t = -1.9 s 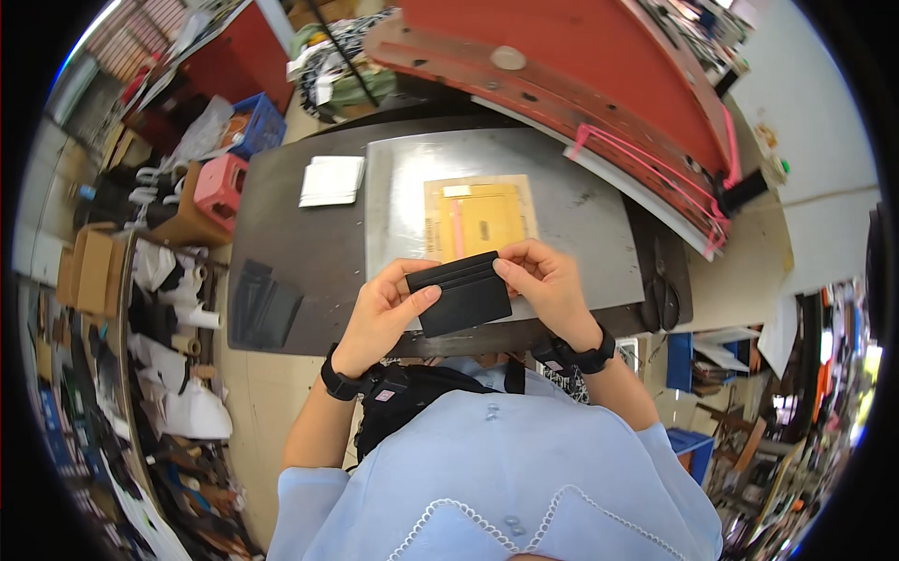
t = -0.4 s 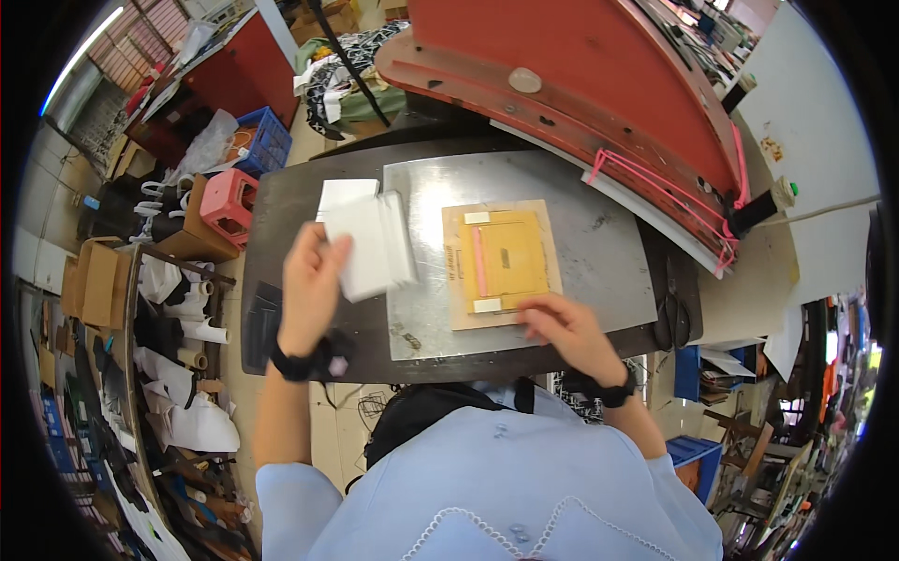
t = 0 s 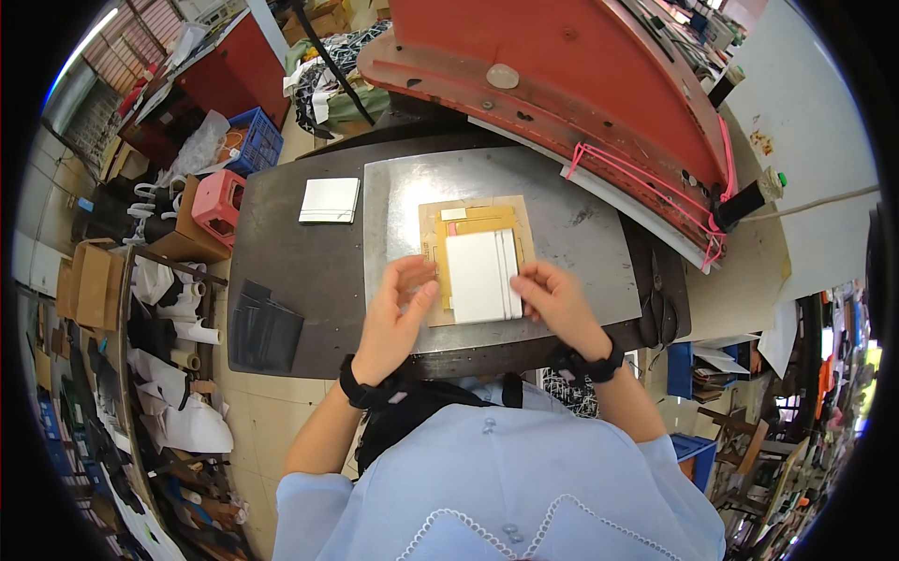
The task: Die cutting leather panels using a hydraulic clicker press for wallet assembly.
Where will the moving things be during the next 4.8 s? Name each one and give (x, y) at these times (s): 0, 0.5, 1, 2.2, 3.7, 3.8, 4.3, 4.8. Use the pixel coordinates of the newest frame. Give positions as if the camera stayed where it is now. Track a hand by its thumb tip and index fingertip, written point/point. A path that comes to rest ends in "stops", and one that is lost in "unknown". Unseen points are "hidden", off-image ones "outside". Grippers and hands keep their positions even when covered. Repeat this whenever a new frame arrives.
black leather card panel with white backing: (483, 276) (480, 254) stops
left hand: (430, 286)/(427, 266) (440, 282)/(437, 261) (446, 269)/(453, 242) (465, 287)/(475, 254) stops
right hand: (514, 281)/(511, 282) (509, 258)/(511, 254) (509, 259)/(514, 253) (507, 267)/(517, 250) (500, 283)/(507, 249) (501, 283)/(506, 250) (496, 282)/(494, 251) (501, 297)/(491, 272)

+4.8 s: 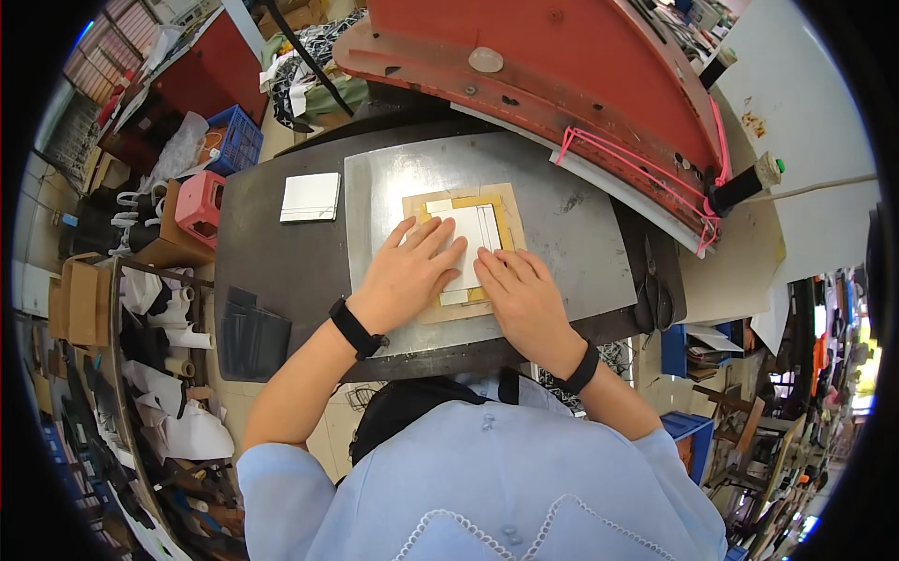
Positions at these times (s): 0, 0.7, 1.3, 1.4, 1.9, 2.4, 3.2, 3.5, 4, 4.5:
red clicker press swing head: (565, 84) (571, 76) (550, 79) (550, 79) (550, 79) (550, 79) (550, 79) (570, 75) (554, 88) (527, 154)
left hand: (452, 275)/(463, 241) (379, 287)/(378, 261) (404, 300)/(411, 280) (428, 272)/(436, 252) (453, 271)/(462, 245) (453, 275)/(455, 250) (443, 272)/(453, 241) (373, 251)/(372, 217) (508, 393)/(524, 369) (591, 453)/(579, 322)
right hand: (492, 290)/(481, 265) (765, 172)/(758, 158) (670, 231)/(686, 204) (541, 280)/(540, 256) (504, 289)/(503, 264) (483, 283)/(473, 256) (550, 219)/(574, 177) (755, 161)/(761, 157) (731, 216)/(746, 198) (798, 183)/(780, 159)

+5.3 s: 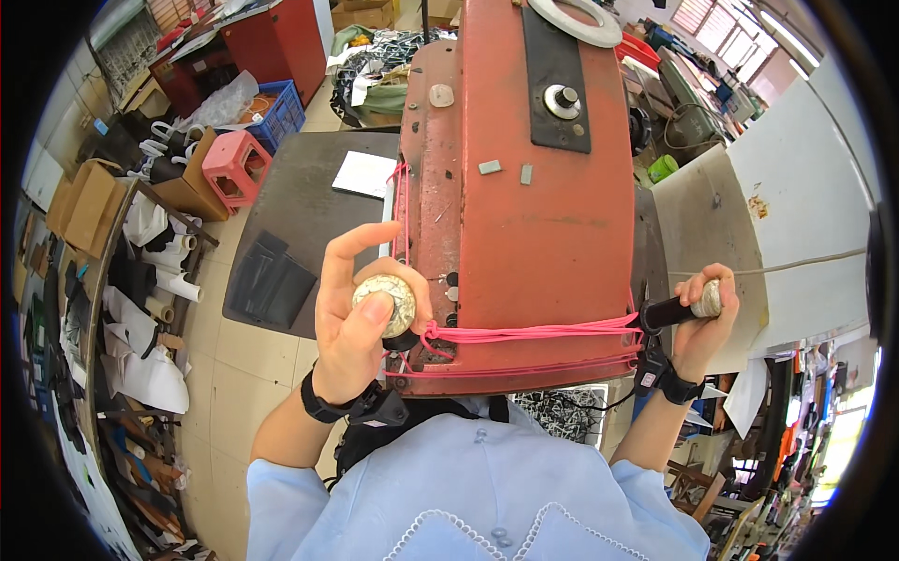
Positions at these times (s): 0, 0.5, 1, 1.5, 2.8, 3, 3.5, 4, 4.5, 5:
black leather card panel with white backing: (501, 247) (501, 247) (501, 247) (501, 248) (524, 246) (526, 269) (518, 310) (278, 279) (302, 272) (302, 272)
red clicker press swing head: (534, 189) (544, 191) (604, 173) (607, 134) stops
thin leather trim scrap: hidden hidden hidden hidden (612, 272) (641, 398) hidden hidden hidden hidden
left hand: (380, 292)/(392, 219) (446, 366)/(458, 242) (524, 331)/(540, 295) (491, 280)/(495, 262) (493, 249)/(492, 246) (495, 256)/(501, 249) (506, 299)/(514, 287) (283, 266)/(268, 246) (367, 191)/(370, 154) (359, 168)/(357, 163)
right hand: (730, 281)/(709, 268) (762, 258)/(731, 231) (744, 313)/(709, 260) (681, 264)/(704, 244) (622, 296)/(612, 291) (650, 373)/(648, 368) (546, 314)/(538, 299) (524, 288)/(517, 280) (543, 307)/(536, 301) (547, 314)/(539, 308)

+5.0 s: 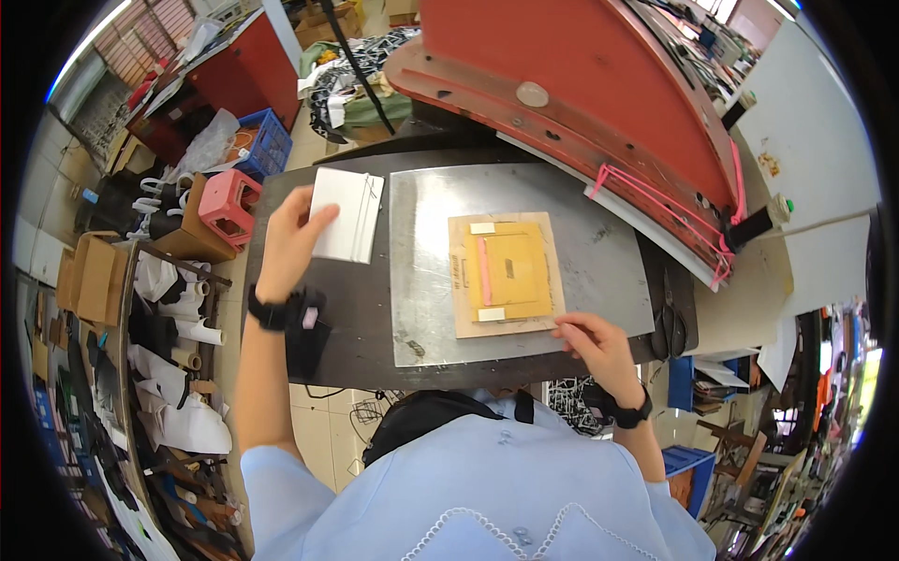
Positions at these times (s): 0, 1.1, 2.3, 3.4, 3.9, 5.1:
black leather card panel with white backing: (344, 216) (509, 271) stops
left hand: (338, 213)/(335, 206) (473, 300)/(474, 273) (479, 298)/(477, 269) (481, 298)/(483, 270) (486, 301)/(495, 273) (494, 301)/(502, 256)
right hand: (565, 330)/(556, 323) (534, 279)/(534, 260) (533, 278)/(537, 258) (531, 278)/(537, 259) (529, 279)/(536, 259) (516, 292)/(515, 255)

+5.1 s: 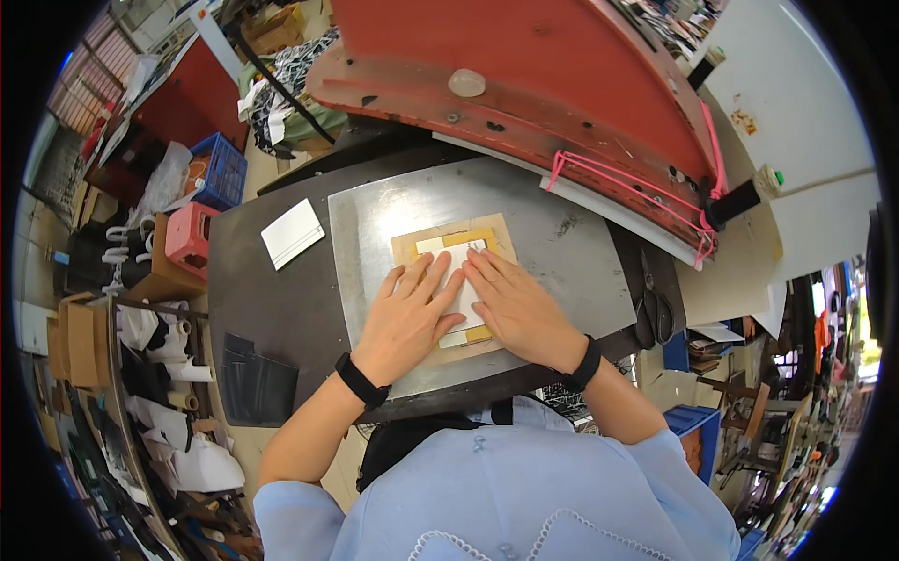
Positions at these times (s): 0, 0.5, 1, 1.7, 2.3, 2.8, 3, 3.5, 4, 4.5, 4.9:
black leather card panel with white backing: (461, 286) (461, 285) (456, 290) (456, 290) (456, 290) (456, 290) (456, 290) (456, 290) (456, 290) (464, 285) (473, 315)
red clicker press swing head: (551, 98) (551, 98) (552, 83) (533, 138) (491, 202) (484, 221) (481, 219) (518, 168) (552, 123) (547, 95) (547, 95)
left hand: (456, 318)/(458, 270) (450, 313)/(455, 272) (448, 314)/(441, 263) (615, 449)/(626, 363) (354, 502)/(405, 445) (358, 494)/(397, 431) (315, 526)/(388, 428) (614, 473)/(629, 383) (429, 328)/(452, 300) (432, 305)/(447, 283) (428, 292)/(443, 277)
right hand: (479, 306)/(472, 267) (505, 328)/(502, 298) (722, 181)/(731, 169) (785, 236)/(781, 208) (775, 238)/(750, 198) (751, 258)/(726, 248) (757, 251)/(732, 229) (786, 201)/(776, 177) (777, 245)/(740, 203) (603, 267)/(598, 235) (504, 300)/(493, 285)

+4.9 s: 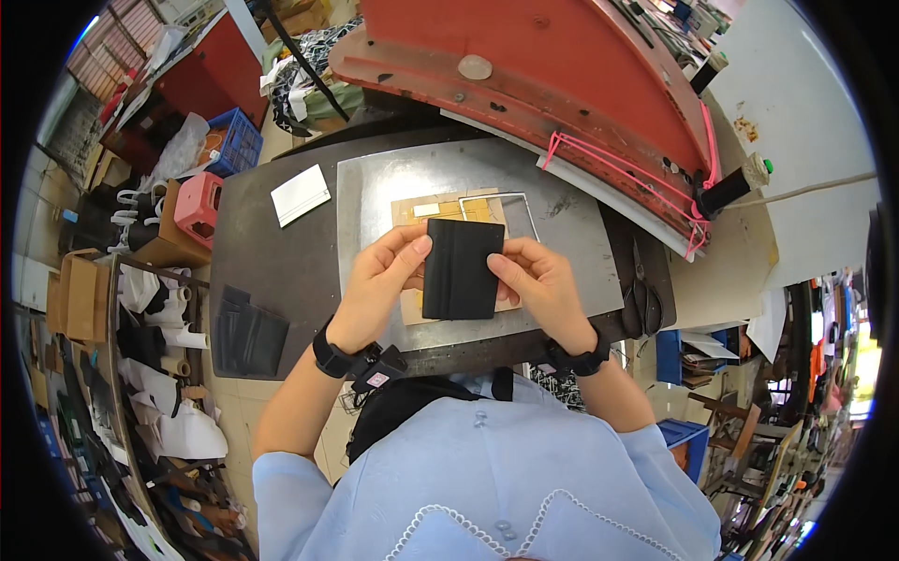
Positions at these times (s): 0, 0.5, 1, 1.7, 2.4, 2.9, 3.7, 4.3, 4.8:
black leather card panel with white backing: (462, 269) (470, 286) (455, 298) (261, 333) stops
black leather card panel with white backing: (301, 195) (301, 195) (301, 195) (301, 195) (301, 197) (379, 221) (464, 252) stops
left hand: (422, 245)/(438, 236) (437, 294)/(433, 263) (423, 305)/(416, 265) (262, 295)/(244, 276) (295, 204)/(282, 180) (354, 230)/(361, 215) (409, 279)/(408, 255) (431, 279)/(433, 245) (431, 281)/(430, 245)
right hand: (494, 262)/(486, 250) (517, 291)/(512, 266) (508, 288)/(500, 272) (539, 242)/(541, 229) (643, 367)/(642, 361) (592, 340)/(584, 326) (486, 254)/(492, 233) stops

